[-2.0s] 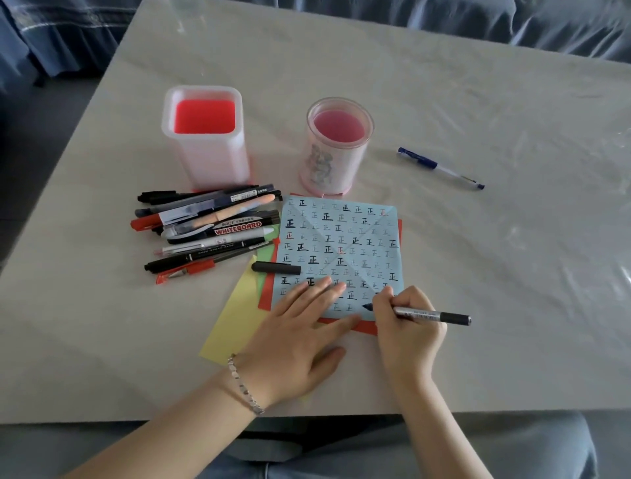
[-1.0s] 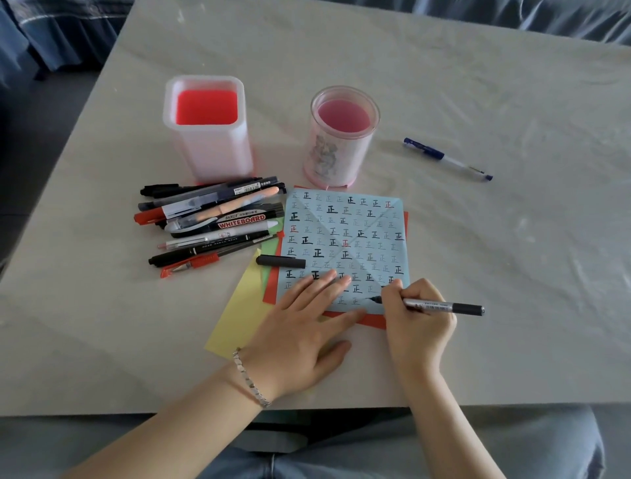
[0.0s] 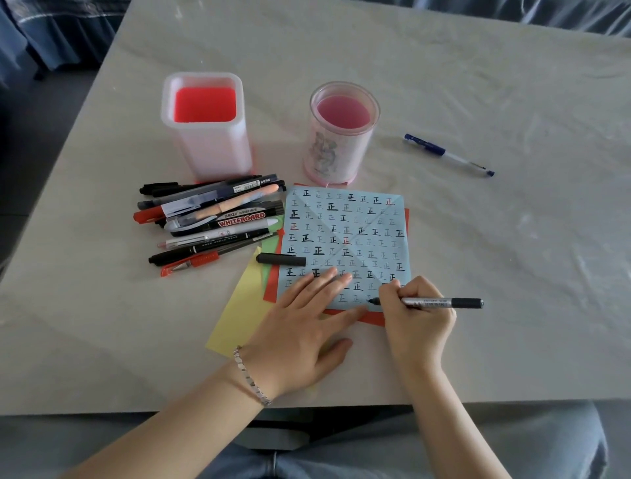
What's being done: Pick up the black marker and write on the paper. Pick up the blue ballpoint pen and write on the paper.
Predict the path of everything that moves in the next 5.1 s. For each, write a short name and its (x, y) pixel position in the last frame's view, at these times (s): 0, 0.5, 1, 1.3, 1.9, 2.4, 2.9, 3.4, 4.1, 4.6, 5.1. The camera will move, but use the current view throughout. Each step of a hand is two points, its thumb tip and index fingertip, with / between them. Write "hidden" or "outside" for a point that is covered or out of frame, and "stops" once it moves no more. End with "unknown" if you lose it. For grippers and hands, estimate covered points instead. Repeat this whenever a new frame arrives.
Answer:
black marker with silver barrel: (427, 302) (434, 304) (448, 294) (424, 281) (419, 264) (391, 221) (256, 196) (248, 200) (239, 206) stops
black marker cap: (281, 259) (281, 259) (293, 259) (295, 261) (326, 265) hidden hidden hidden hidden hidden hidden
blue ballpoint pen: (449, 155) (449, 155) (449, 155) (449, 155) (449, 155) (449, 155) (449, 155) (451, 154) (350, 209) (434, 245) (445, 268)
blue pen cap: (423, 143) (423, 143) (423, 143) (423, 143) (423, 143) (423, 143) (423, 143) (425, 142) (373, 211) (360, 269) (359, 289)
left hand: (349, 334)/(360, 309) (349, 336)/(362, 309) (284, 270)/(288, 249) (292, 262)/(299, 257) (333, 272)/(345, 265) (343, 234)/(327, 251) (239, 197)/(240, 199) (280, 208)/(285, 204) (360, 219)/(362, 194) (384, 265)/(385, 269) (382, 289)/(371, 280)
right hand: (389, 284)/(400, 311) (400, 286)/(410, 312) (401, 264)/(410, 291) (419, 244)/(387, 265) (426, 214)/(371, 257) (366, 201)/(367, 235) (327, 229)/(323, 230) (461, 172)/(460, 149) (440, 217)/(422, 212) (373, 223)/(391, 260) (382, 244)/(414, 277)

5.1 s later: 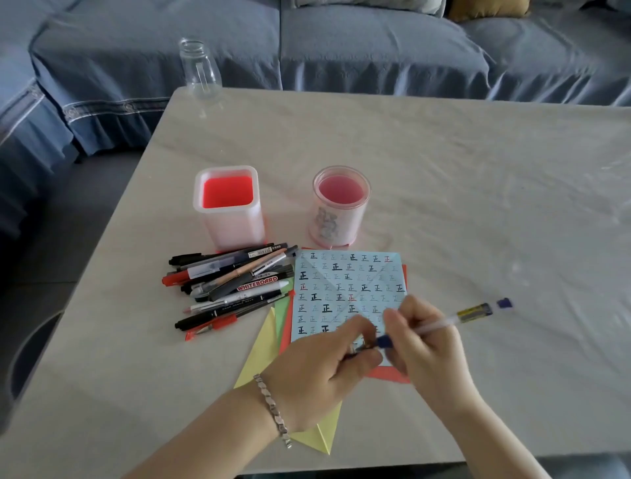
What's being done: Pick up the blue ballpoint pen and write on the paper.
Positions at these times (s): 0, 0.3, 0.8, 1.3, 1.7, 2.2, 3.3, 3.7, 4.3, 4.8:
blue ballpoint pen: (436, 325) (475, 332) (481, 359) (454, 361) (451, 359) (452, 358) (451, 359) (454, 360) (467, 356) (425, 311)
blue pen cap: (363, 348) (324, 327) (310, 326) (310, 326) (310, 326) (310, 326) (310, 326) (310, 326) (321, 329) (313, 323)
left hand: (383, 347)/(374, 338) (324, 328)/(323, 324) (368, 391)/(383, 363) (370, 401)/(378, 368) (371, 399)/(377, 367) (370, 398)/(376, 366) (370, 397)/(377, 365) (370, 398)/(378, 366) (318, 330)/(320, 311) (327, 322)/(320, 317)
right hand: (381, 304)/(411, 334) (431, 302)/(436, 324) (418, 323)/(428, 350) (409, 334)/(420, 363) (406, 333)/(415, 362) (407, 333)/(417, 362) (403, 339)/(413, 365) (411, 344)/(419, 366) (413, 317)/(423, 340) (390, 276)/(375, 304)

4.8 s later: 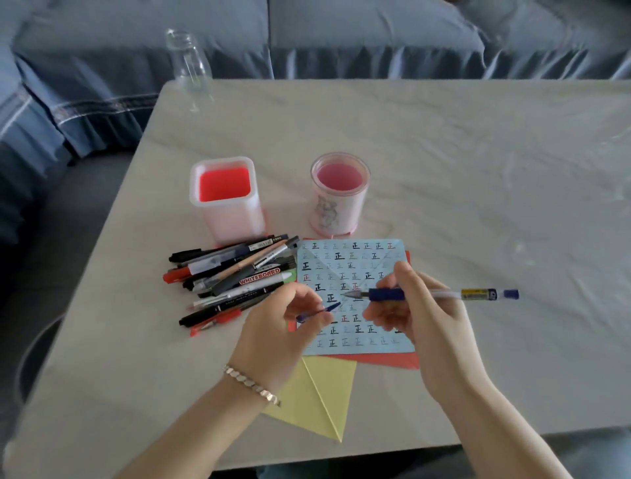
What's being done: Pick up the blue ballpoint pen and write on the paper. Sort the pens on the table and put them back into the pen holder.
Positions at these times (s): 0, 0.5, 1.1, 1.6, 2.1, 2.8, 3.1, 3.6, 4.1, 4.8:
black marker with silver barrel: (256, 265) (256, 265) (256, 265) hidden hidden hidden hidden (325, 308) (322, 334) (339, 315)
blue ballpoint pen: (434, 294) (399, 283) (372, 272) (294, 275) (357, 163) (324, 162) stops
blue pen cap: (317, 313) (286, 308) (302, 295) (264, 276) (357, 157) (320, 148) stops
bunch of peach and clear pens: hidden hidden hidden hidden (254, 260) (237, 267) (230, 268) (308, 279) (305, 302) (329, 281)
grey pen with frosted cap: hidden hidden hidden hidden hidden hidden hidden (283, 297) (271, 315) (217, 289)
slim black marker: hidden hidden hidden hidden hidden hidden hidden (292, 296) (290, 314) (221, 271)
left hand: (332, 312)/(324, 307) (310, 311)/(303, 298) (312, 299)/(308, 301) (289, 277)/(288, 268) (226, 315)/(218, 280) (227, 282)/(217, 256) (220, 264)/(217, 252) (262, 240)/(254, 227) (269, 238)/(256, 222) (214, 234)/(217, 240)
right hand: (395, 261)/(380, 290) (356, 253)/(341, 289) (317, 250)/(326, 296) (284, 281)/(271, 265) (342, 175)/(345, 169) (249, 291)/(230, 251) (248, 266)/(232, 255) (278, 276)/(259, 286) (274, 305)/(254, 307) (303, 279)/(291, 279)

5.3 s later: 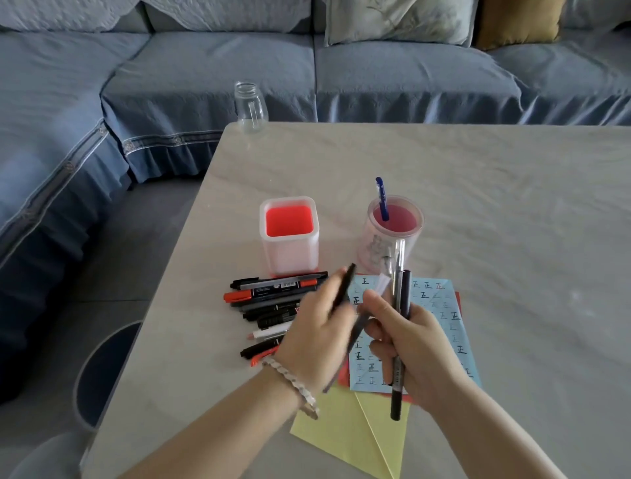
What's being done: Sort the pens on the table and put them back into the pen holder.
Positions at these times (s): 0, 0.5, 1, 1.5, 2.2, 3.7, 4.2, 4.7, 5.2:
black marker with silver barrel: (400, 346) (444, 324) (454, 276) (445, 169) hidden hidden hidden hidden hidden
bunch of peach and clear pens: (392, 311) (434, 289) (447, 246) (450, 152) (401, 219) stops
grey pen with frosted cap: (357, 331) (392, 315) (405, 279) (379, 179) (377, 212) stops
slim black marker: (340, 294) (285, 203) (312, 222) stops
red and white pens: (271, 343) (271, 343) hidden hidden hidden (289, 338) (316, 307) (334, 320) (377, 313)
black twin-tip marker: (264, 347) (264, 347) hidden hidden hidden (289, 343) (333, 291) (349, 310) (247, 221)
left hand: (352, 290)/(368, 263) (286, 209)/(280, 192) (419, 256)/(441, 236) (379, 176)/(376, 164) (364, 244)/(364, 195) (285, 362)/(273, 344) (313, 291)/(312, 276) (333, 277)/(351, 279) (252, 201)/(253, 196)
right hand: (359, 293)/(360, 317) (394, 279)/(387, 303) (425, 219)/(420, 244) (447, 135)/(451, 135) (406, 224)/(423, 189) (323, 337)/(320, 338) (318, 315)/(327, 334) (340, 327)/(329, 337) (364, 329)/(368, 340)

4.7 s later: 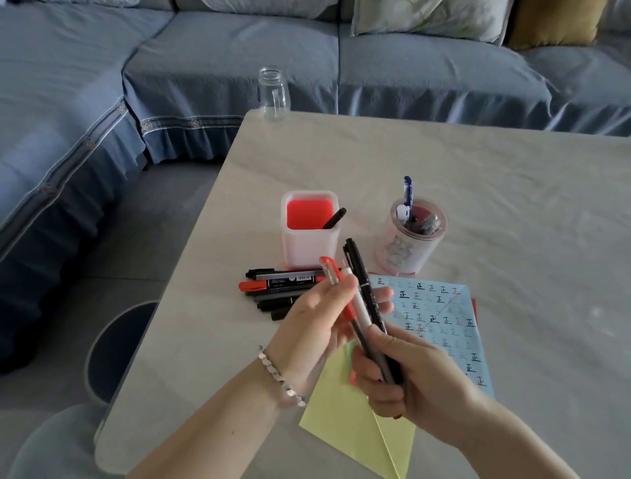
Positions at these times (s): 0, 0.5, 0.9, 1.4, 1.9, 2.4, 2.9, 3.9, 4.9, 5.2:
red and white pens: (359, 321) (397, 316) (477, 283) (499, 196) (449, 215) (440, 222) stops
black twin-tip marker: (373, 311) (275, 214) (303, 203) (327, 220) stops
red-capped marker paired with a black pen: (284, 283) (284, 283) (284, 283) (284, 283) (284, 283) (284, 283) (296, 281) (366, 295) (303, 140) (303, 198)
frosted white pen with black end: hidden hidden hidden hidden hidden (318, 277) (299, 289) (379, 296) (409, 266) (441, 246)
left hand: (360, 277)/(374, 280) (281, 193)/(283, 188) (309, 212)/(303, 188) (431, 247)/(393, 190) (426, 234)/(391, 190) (279, 301)/(278, 278) (268, 311)/(276, 291) (371, 281)/(374, 276) (304, 137)/(306, 111) (306, 201)/(305, 186)
right hand: (362, 327)/(349, 336) (382, 331)/(385, 341) (439, 275)/(436, 309) (460, 187)/(455, 194) (426, 213)/(423, 220) (350, 289)/(341, 283) (316, 306)/(307, 281) (363, 314)/(361, 346) (399, 264)/(385, 257) (423, 249)/(433, 233)

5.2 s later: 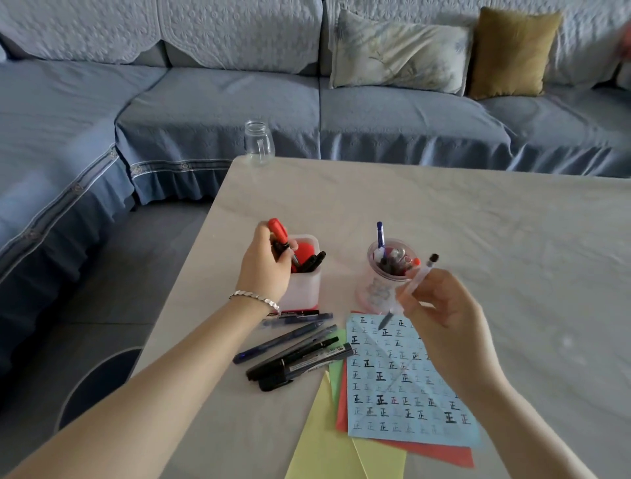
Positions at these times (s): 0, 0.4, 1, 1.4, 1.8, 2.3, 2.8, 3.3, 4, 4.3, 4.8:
red-capped marker paired with a black pen: (285, 243) (281, 252) (276, 266) (276, 266) (276, 266) (276, 266) (276, 266) (276, 266) (276, 266) hidden hidden
frosted white pen with black end: (409, 290) (437, 244) (386, 253) (386, 253) (386, 253) (386, 253) (386, 253) hidden hidden hidden hidden
bunch of black markers including a whiteboard marker: (301, 363) (301, 363) (311, 355) (300, 367) (317, 327) (355, 366) (346, 343) (347, 236) (347, 222) (313, 239) (302, 252)
slim grey pen: (299, 345) (299, 345) (299, 345) (297, 336) (295, 327) (331, 379) (311, 348) (304, 225) (237, 216) (263, 246) hidden
left hand: (288, 245)/(287, 231) (291, 267)/(305, 243) (295, 399)/(285, 368) (294, 364)/(289, 346) (300, 331)/(274, 291) (353, 336)/(357, 341) (343, 329)/(356, 326) (295, 277)/(300, 263) (262, 216)/(258, 217) (286, 247)/(287, 233) (281, 236)/(281, 208)
right hand: (396, 291)/(402, 277) (436, 240)/(456, 208) (353, 331)/(341, 322) (331, 394)/(319, 377) (327, 350)/(328, 354) (340, 363)/(320, 391) (318, 352)/(331, 369) (314, 239)/(315, 250) (320, 220)/(318, 222) (298, 228)/(310, 233) (298, 244)/(299, 227)

